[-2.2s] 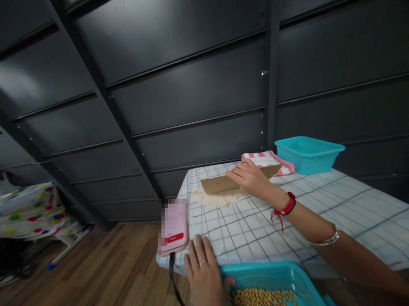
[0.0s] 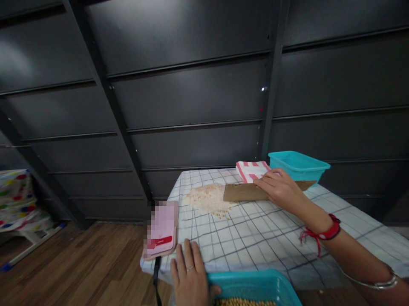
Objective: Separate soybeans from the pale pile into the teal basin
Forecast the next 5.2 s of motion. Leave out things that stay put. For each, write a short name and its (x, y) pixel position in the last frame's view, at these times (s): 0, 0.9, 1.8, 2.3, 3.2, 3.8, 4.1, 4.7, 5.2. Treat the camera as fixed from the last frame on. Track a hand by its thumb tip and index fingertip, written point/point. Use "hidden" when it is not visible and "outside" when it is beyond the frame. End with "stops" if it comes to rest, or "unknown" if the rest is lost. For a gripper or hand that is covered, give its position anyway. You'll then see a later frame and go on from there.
brown cardboard strip: (263, 191) (271, 194) (270, 202) (256, 200) (256, 207) (256, 208) (251, 204) (256, 212) (258, 210)
right hand: (261, 183)/(253, 184) (269, 185)/(261, 187) (268, 194)/(258, 194) (254, 193)/(244, 195) (259, 201)/(249, 202) (258, 202)/(248, 203) (251, 198)/(241, 200) (258, 207)/(247, 208) (260, 205)/(250, 207)

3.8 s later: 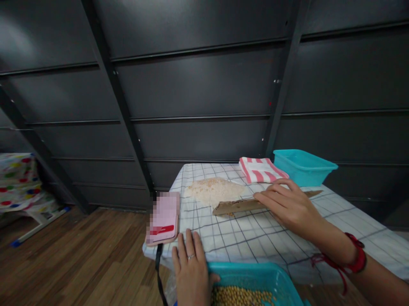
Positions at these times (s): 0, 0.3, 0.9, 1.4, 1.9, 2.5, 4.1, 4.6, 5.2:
brown cardboard strip: (262, 203) (257, 199) (262, 207) (264, 206) (265, 206) (268, 210) (291, 258) (267, 187) (267, 206)
right hand: (265, 197)/(253, 198) (258, 193)/(246, 194) (265, 202)/(253, 203) (267, 201)/(256, 201) (268, 202)/(256, 203) (272, 208)/(260, 209) (324, 291)/(286, 266) (263, 178)/(258, 179) (270, 202)/(258, 203)

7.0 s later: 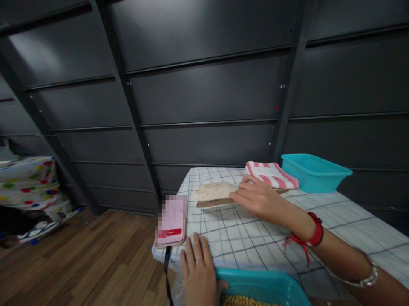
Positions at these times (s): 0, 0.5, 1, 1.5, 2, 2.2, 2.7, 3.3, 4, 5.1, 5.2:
brown cardboard strip: (239, 199) (229, 196) (229, 185) (229, 175) (231, 176) (232, 177) (225, 177) (224, 178) (227, 184) (236, 191) (237, 193)
right hand: (235, 194)/(231, 199) (220, 194)/(218, 195) (219, 179)/(221, 182) (220, 166)/(220, 169) (223, 168)/(224, 172) (223, 169)/(223, 171) (220, 171)/(218, 175) (218, 174)/(217, 177) (223, 180)/(220, 184) (233, 187)/(224, 185) (236, 187)/(225, 187)

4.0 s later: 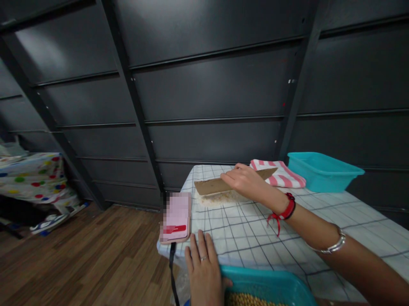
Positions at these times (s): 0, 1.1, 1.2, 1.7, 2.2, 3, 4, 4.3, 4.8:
brown cardboard strip: (233, 182) (242, 189) (243, 191) (243, 193) (247, 197) (250, 198) (255, 198) (258, 197) (258, 194)
right hand: (229, 177)/(225, 182) (239, 185)/(229, 183) (242, 185)/(231, 185) (243, 189)/(229, 188) (252, 189)/(236, 190) (257, 194)/(241, 195) (254, 189)/(245, 190) (255, 187)/(248, 188) (255, 186)/(248, 187)

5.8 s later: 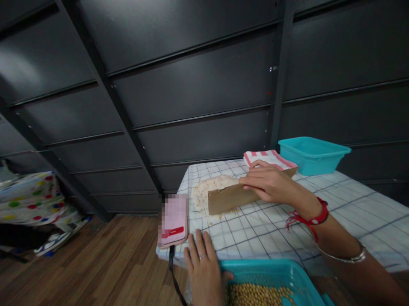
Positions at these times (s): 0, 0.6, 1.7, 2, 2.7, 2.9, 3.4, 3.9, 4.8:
brown cardboard strip: (249, 192) (258, 193) (267, 206) (261, 205) (261, 209) (253, 205) (257, 213) (264, 211) (268, 210)
right hand: (244, 184)/(238, 187) (252, 186)/(245, 191) (269, 196)/(260, 201) (260, 197)/(249, 201) (263, 202)/(247, 207) (251, 198)/(238, 203) (257, 205)/(245, 211) (267, 203)/(251, 208) (268, 203)/(255, 210)

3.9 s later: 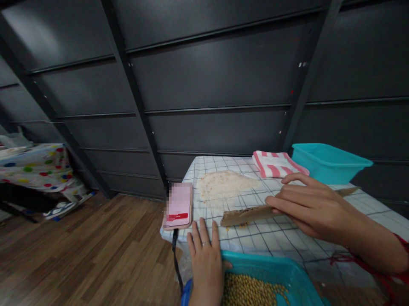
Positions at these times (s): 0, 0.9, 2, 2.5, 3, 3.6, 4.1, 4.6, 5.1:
brown cardboard strip: (281, 209) (287, 209) (282, 208) (286, 198) (309, 214) (313, 250) (304, 229) (314, 228) (278, 214)
right hand: (285, 202)/(266, 205) (288, 202)/(272, 207) (285, 202)/(270, 206) (287, 192)/(269, 194) (309, 203)/(289, 207) (338, 265)/(300, 265) (304, 232)/(288, 235) (318, 215)/(301, 220) (276, 211)/(261, 213)

